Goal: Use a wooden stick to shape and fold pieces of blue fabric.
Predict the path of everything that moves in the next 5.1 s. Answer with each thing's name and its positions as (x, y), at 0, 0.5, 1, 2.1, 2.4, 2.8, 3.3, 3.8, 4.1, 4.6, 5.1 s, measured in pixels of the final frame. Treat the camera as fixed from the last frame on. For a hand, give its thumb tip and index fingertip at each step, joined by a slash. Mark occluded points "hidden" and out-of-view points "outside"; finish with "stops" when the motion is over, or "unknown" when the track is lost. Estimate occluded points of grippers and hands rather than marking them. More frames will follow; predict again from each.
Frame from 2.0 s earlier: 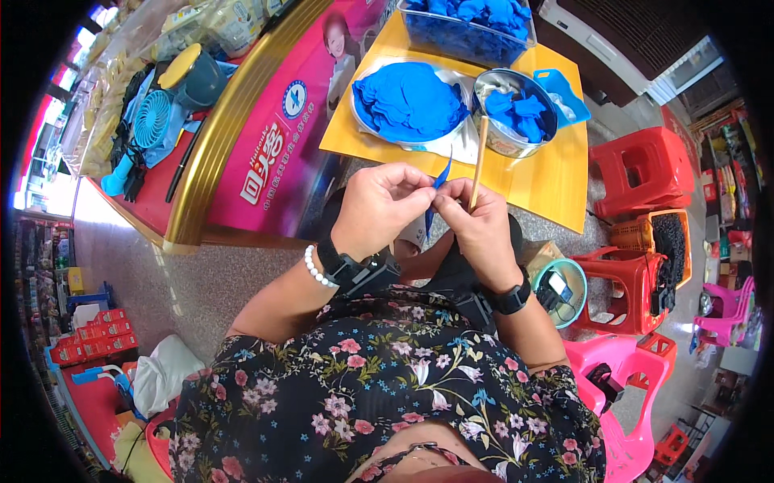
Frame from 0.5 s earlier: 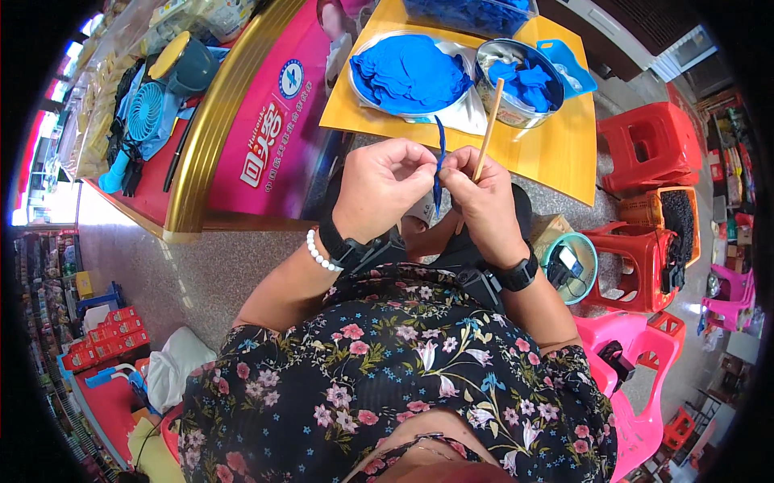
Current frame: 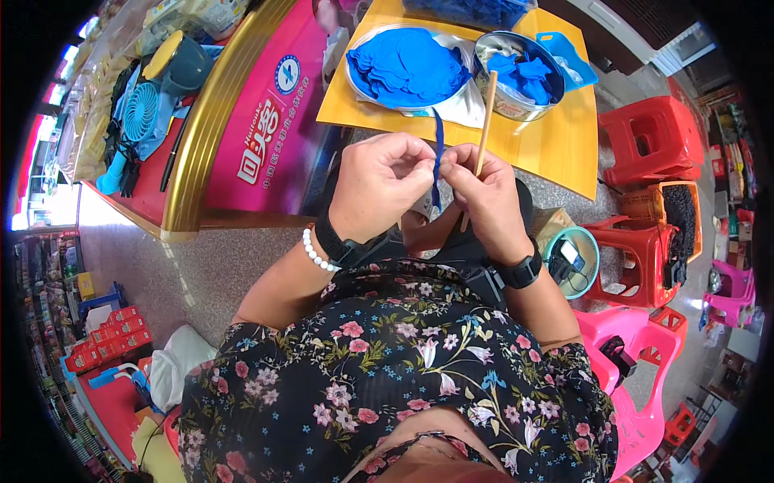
wooden stick: (483, 147) (492, 144) (486, 145) (510, 146) (517, 146) (521, 147) (521, 146) (517, 144) (503, 146) stops
blue fabric piece: (438, 157) (438, 146) (445, 154) (437, 151) (443, 159) (450, 164) (451, 166) (443, 166) (441, 155) (444, 144) (452, 161)
left hand: (430, 166)/(430, 162) (429, 165)/(429, 160) (428, 167)/(427, 157) (393, 143)/(415, 131) (394, 148)/(413, 138) (417, 161)/(429, 156) (424, 171)/(431, 175) (426, 174)/(429, 172) (429, 162)/(430, 161) (438, 170)/(442, 154) (436, 169)/(436, 161)
right hand: (447, 167)/(447, 168) (451, 167)/(451, 168) (444, 169)/(444, 170) (473, 163)/(467, 164) (481, 158)/(484, 161) (489, 156)/(486, 158) (490, 157)/(486, 153) (473, 151)/(481, 144) (448, 168)/(448, 161) (460, 166)/(454, 171) (458, 169)/(459, 173)

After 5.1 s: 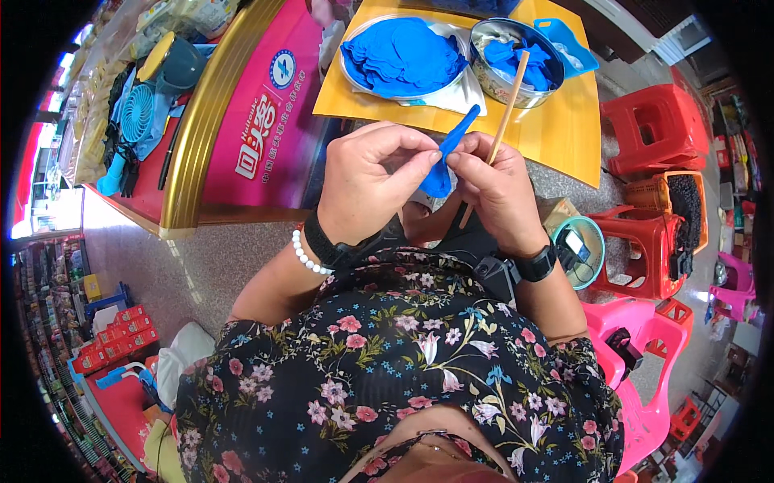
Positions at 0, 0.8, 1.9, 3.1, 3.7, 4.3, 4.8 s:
blue fabric piece: (447, 147) (450, 148) (455, 137) (455, 138) (458, 133) stops

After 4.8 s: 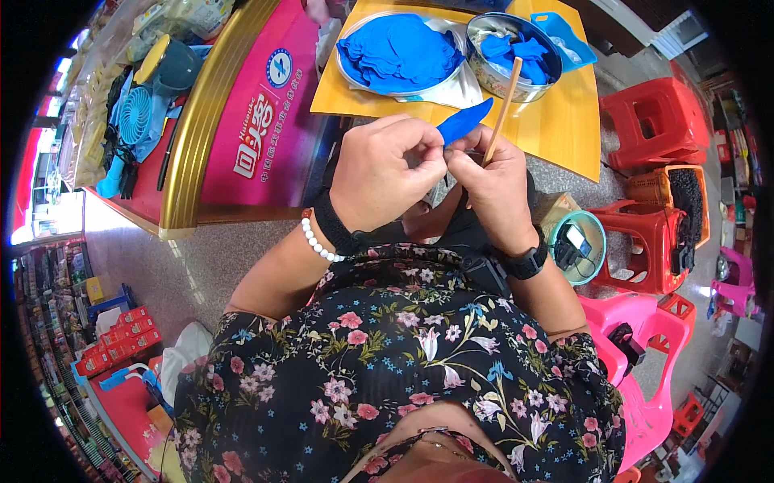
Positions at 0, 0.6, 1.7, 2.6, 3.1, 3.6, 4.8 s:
wooden stick: (497, 132) (493, 129) (505, 130) (499, 127) (500, 126) (485, 131) (470, 128)
blue fabric piece: (456, 128) (454, 133) (448, 140) (446, 142) (450, 136) (451, 143) (441, 131)

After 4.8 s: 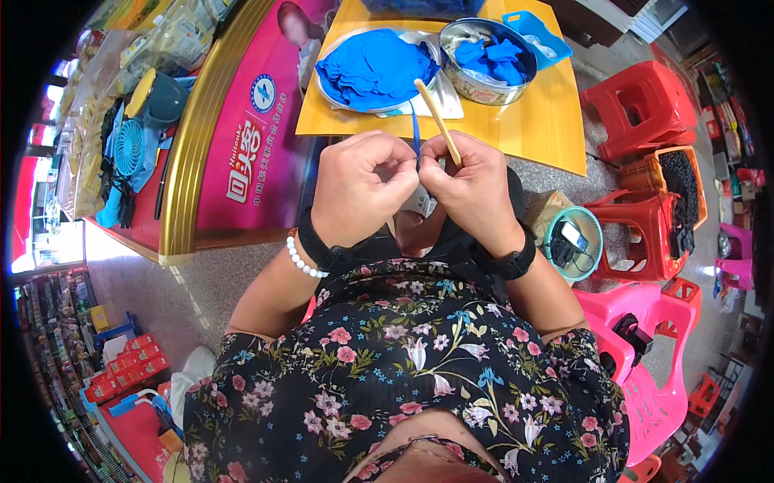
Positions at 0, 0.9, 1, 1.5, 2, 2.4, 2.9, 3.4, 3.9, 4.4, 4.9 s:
wooden stick: (446, 136) (464, 129) (461, 129) (452, 134) (460, 138) (449, 136) (454, 138) (466, 133) (459, 130) (487, 126) (497, 139)
blue fabric piece: (417, 142) (412, 144) (411, 143) (418, 145) (422, 152) (421, 157) (423, 155) stops
left hand: (409, 165)/(407, 158) (403, 158)/(403, 150) (404, 159)/(403, 150) (413, 160)/(411, 154) (412, 160)/(411, 153) (411, 157)/(411, 152) (414, 159)/(412, 152) (415, 158)/(413, 155) (416, 156)/(412, 150) (411, 150)/(411, 149) (389, 149)/(397, 147)
right hand: (428, 161)/(428, 158) (430, 158)/(427, 153) (427, 161)/(423, 157) (433, 156)/(433, 152) (433, 160)/(431, 155) (431, 157)/(432, 151) (433, 157)/(433, 157) (434, 157)/(432, 156) (431, 155)/(433, 155) (445, 145)/(442, 146) (457, 150)/(454, 162)

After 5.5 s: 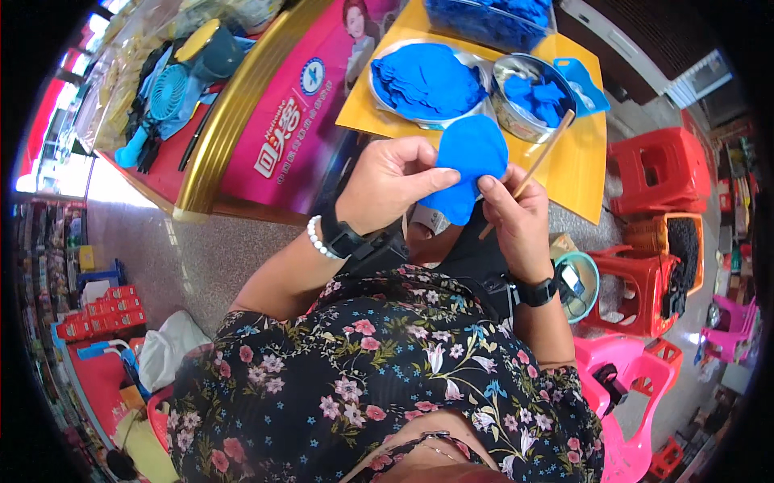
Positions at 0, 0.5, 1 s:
blue fabric piece: (467, 167) (450, 147) (455, 158)
left hand: (451, 174)/(447, 176) (431, 147)/(441, 144) (437, 151)/(438, 160)
right hand: (486, 180)/(488, 189) (497, 171)/(486, 168) (496, 178)/(483, 169)

